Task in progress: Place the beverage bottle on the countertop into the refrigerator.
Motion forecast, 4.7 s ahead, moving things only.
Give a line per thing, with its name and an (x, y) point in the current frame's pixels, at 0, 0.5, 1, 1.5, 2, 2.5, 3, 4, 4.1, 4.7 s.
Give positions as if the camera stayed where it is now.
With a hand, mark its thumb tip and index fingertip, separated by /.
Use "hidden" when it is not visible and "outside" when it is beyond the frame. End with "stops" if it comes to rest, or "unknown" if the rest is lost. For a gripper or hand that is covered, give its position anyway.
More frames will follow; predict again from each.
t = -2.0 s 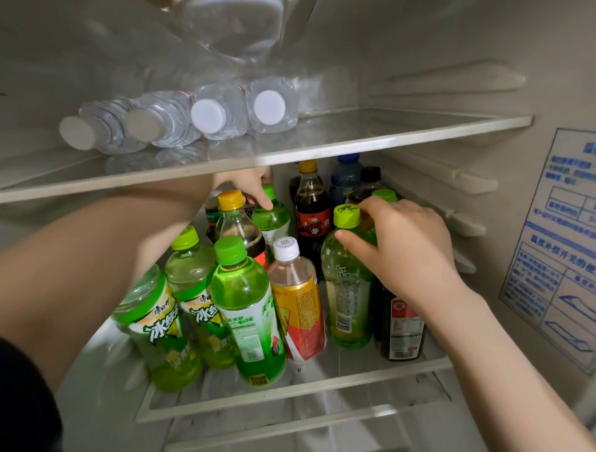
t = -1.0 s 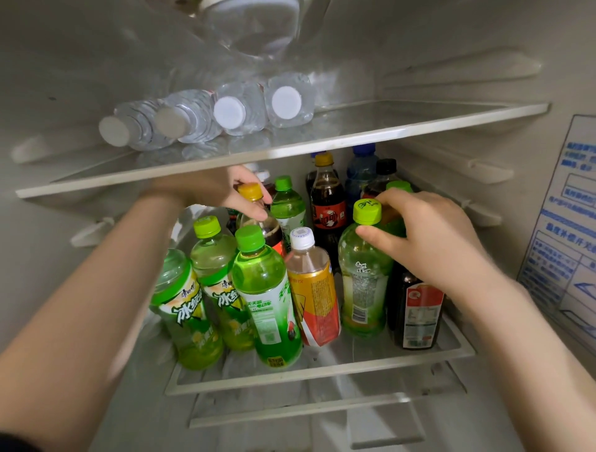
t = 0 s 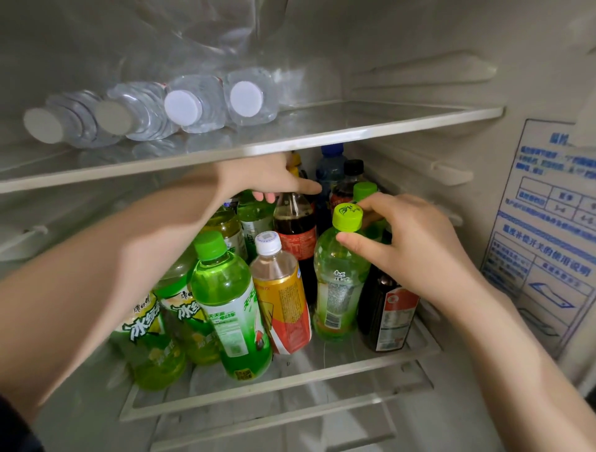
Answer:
bright green bottle with green cap and white-green label: (230, 309) (230, 309) (230, 309) (230, 309) (230, 309) (230, 309) (230, 309) (230, 309) (230, 309) (220, 317)
left hand: (316, 186)/(289, 181) (310, 185)/(299, 175) (308, 188)/(299, 167) (302, 202)/(294, 180) (308, 222)/(307, 206) (308, 219)/(302, 204) (311, 216)/(304, 206) (213, 194)/(206, 205) (229, 209)/(224, 211) (226, 297)/(225, 224)
right hand: (335, 236)/(346, 211) (329, 234)/(342, 212) (330, 238)/(341, 210) (323, 234)/(337, 209) (319, 231)/(335, 207) (321, 230)/(335, 206) (318, 232)/(333, 206) (315, 218)/(329, 194) (316, 217)/(330, 195) (244, 211)/(244, 186)

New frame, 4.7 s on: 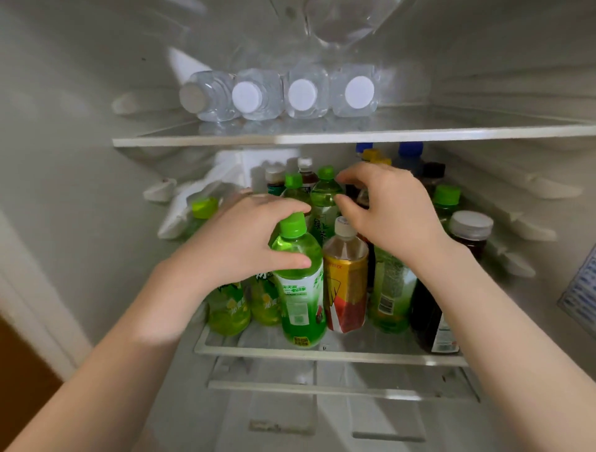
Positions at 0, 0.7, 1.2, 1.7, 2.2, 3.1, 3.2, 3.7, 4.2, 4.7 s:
bright green bottle with green cap and white-green label: (299, 281) (252, 301) (240, 303) (250, 294) (274, 280) (270, 280) (272, 280) stops
iced green tea bottle with yellow-green label: (264, 289) (264, 289) (266, 255) (293, 243) (306, 241) stops
green tea bottle with green cap and pale label: (325, 212) (314, 223) (307, 228) (307, 228) (307, 228) (307, 228) (307, 228) (318, 196) (272, 195) (271, 201)
amber tea bottle with green cap: (295, 198) (295, 198) (295, 198) (295, 198) (295, 198) (250, 207) (250, 202) stops
left hand: (315, 263)/(315, 202) (240, 256)/(244, 234) (244, 244)/(252, 223) (248, 228)/(253, 212) (277, 216)/(281, 203) (267, 216)/(278, 204) stops
right hand: (336, 192)/(337, 171) (297, 183)/(293, 175) (259, 215)/(268, 203) (284, 197)/(293, 187) (292, 179)/(303, 182) (244, 184)/(259, 183) (257, 175)/(275, 184) (317, 183)/(319, 175) (285, 182)/(279, 177) (289, 157)/(299, 161)

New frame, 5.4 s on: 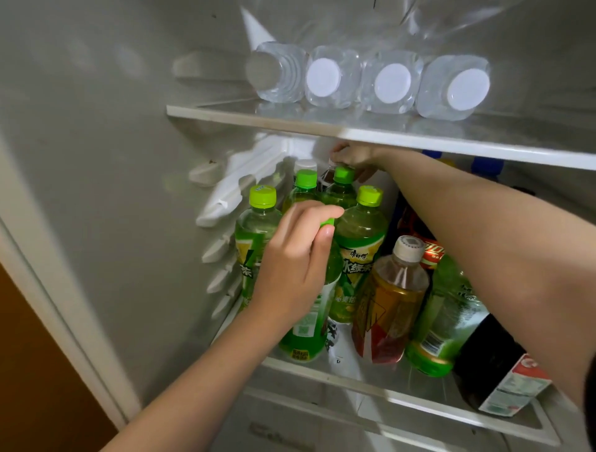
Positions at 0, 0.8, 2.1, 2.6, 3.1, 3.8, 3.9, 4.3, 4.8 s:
bright green bottle with green cap and white-green label: (315, 294) (317, 297) (316, 293) (313, 292) (313, 296) (312, 302) (322, 309) (414, 352) (454, 351)
iced green tea bottle with yellow-green label: (358, 254) (358, 261) hidden hidden (407, 183) stops
iced green tea bottle with yellow-green label: (255, 250) (255, 250) (255, 250) (255, 250) (255, 250) (255, 250) (267, 274) (318, 278) (363, 257)
left hand: (322, 220)/(333, 207) (321, 222)/(333, 206) (321, 217)/(333, 203) (319, 217)/(330, 204) (327, 226)/(340, 209) (275, 202)/(286, 176) (275, 207)/(286, 177) (335, 213)/(335, 184) (383, 222)/(384, 184)
right hand: (330, 156)/(331, 162) (350, 215)/(362, 207) unknown

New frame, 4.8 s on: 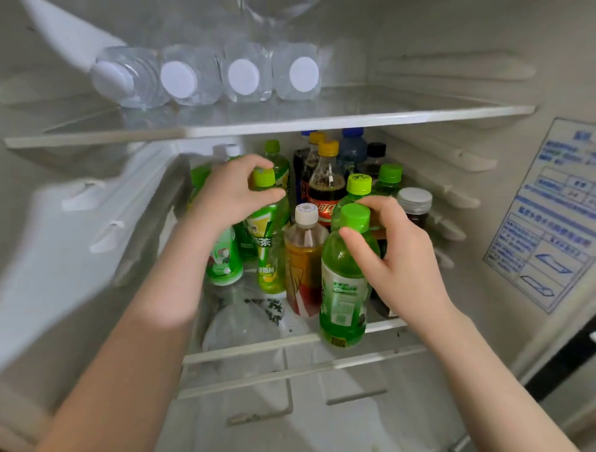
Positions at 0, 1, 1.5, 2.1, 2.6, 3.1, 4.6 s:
bright green bottle with green cap and white-green label: (346, 278) (347, 273) (347, 273) (347, 272) (349, 275) (353, 282) (326, 279)
iced green tea bottle with yellow-green label: (268, 231) (282, 206) (282, 204) (285, 198) stops
amber tea bottle with green cap: (218, 238) (218, 238) (218, 238) (218, 238) (218, 238) (222, 233) (218, 219)
white-capped bottle with yellow and red label: (306, 262) (306, 262) (306, 262) (306, 262) (306, 262) (306, 262) (219, 276)
left hand: (281, 197)/(273, 163) (295, 194)/(273, 149) (292, 196)/(274, 145) (266, 172)/(255, 131) (236, 170)/(246, 158) (217, 193)/(206, 160) (214, 230)/(205, 206)
right hand: (342, 228)/(353, 202) (347, 225)/(352, 201) (347, 224)/(349, 200) (347, 223)/(351, 199) (348, 223)/(353, 201) (350, 231)/(353, 207) (312, 217)/(326, 197)

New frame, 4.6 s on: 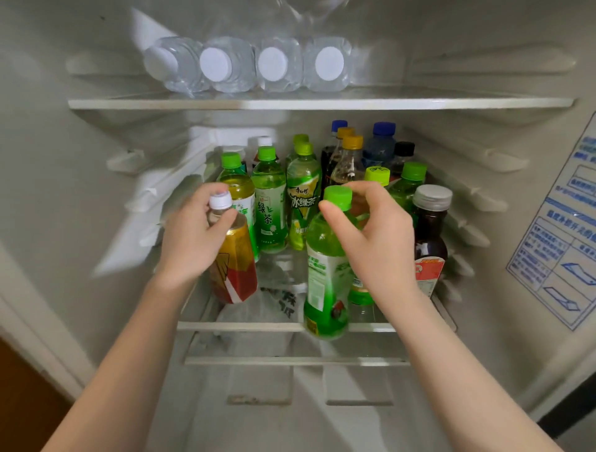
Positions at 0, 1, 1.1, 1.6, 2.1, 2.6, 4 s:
bright green bottle with green cap and white-green label: (330, 264) (295, 244) (293, 242) (298, 239) stops
white-capped bottle with yellow and red label: (231, 250) (248, 239) stops
dark bottle with wide white cap: (425, 250) (425, 250) (422, 254) (445, 270) (457, 279) (455, 280) (434, 263)
bright green bottle with green cap and white-green label: (406, 194) (406, 194) (406, 194) (406, 194) (406, 194) (415, 226) (215, 257)
left hand: (233, 209)/(228, 186) (310, 262)/(269, 210) (308, 259)/(266, 208) (318, 258)/(300, 224) (431, 175)/(431, 138) (441, 189)/(427, 165) (218, 182)/(195, 184)
right hand: (321, 200)/(339, 184) (412, 228)/(459, 194) (401, 235)/(440, 198) (439, 258)/(484, 227) (444, 274)/(488, 244) (443, 273)/(480, 245) (427, 246)/(462, 214)

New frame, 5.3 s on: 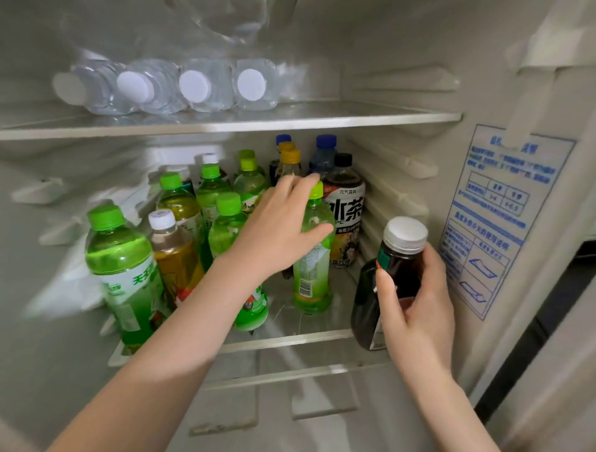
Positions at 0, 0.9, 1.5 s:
dark bottle with wide white cap: (387, 286) (395, 296) (398, 294)
green tea bottle with printed lime cap: (314, 250) (349, 240) (351, 232)
left hand: (333, 225)/(322, 169) (355, 236)/(372, 180) (353, 222)/(365, 166)
right hand: (380, 272)/(408, 233) (386, 287)/(417, 249) (388, 286)/(418, 251)

